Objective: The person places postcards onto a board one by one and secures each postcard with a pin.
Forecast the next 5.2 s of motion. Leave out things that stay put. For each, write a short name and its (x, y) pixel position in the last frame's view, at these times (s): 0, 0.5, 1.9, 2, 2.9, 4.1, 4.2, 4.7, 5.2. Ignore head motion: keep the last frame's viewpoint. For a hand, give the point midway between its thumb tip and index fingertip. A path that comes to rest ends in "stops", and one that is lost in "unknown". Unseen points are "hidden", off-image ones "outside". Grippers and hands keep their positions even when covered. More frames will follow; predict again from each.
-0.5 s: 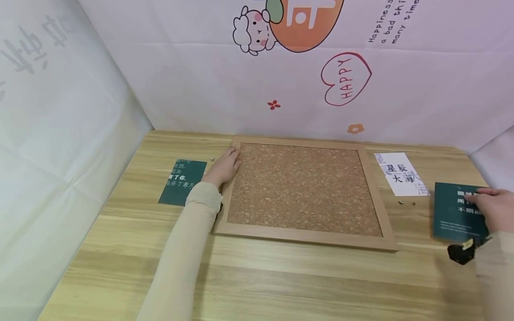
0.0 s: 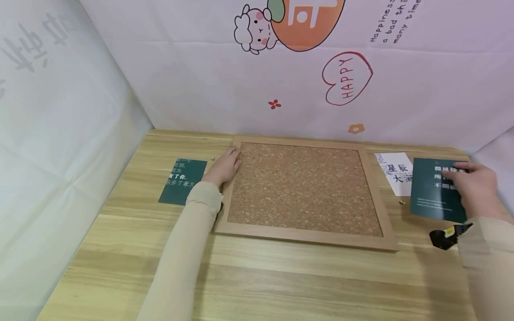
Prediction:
dark green postcard with white text: (439, 189) (393, 172) (293, 165) (289, 167) (264, 181) (254, 187) stops
right hand: (453, 164) (409, 150) (307, 147) (302, 150) (277, 165) (270, 172) (269, 172) (266, 174) (264, 174)

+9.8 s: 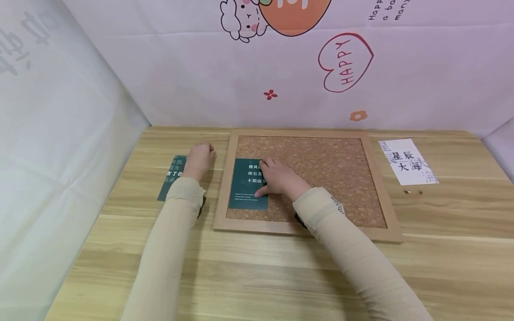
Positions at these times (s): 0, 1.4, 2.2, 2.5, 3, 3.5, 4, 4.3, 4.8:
small metal pushpin: (214, 152) (245, 155) (251, 160) stops
left hand: (219, 153) (250, 154) (256, 159) stops

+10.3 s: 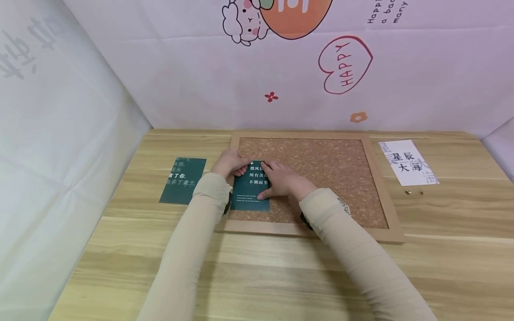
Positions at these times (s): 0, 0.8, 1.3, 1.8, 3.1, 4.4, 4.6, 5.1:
left hand: (254, 164) (252, 157) (245, 154) stops

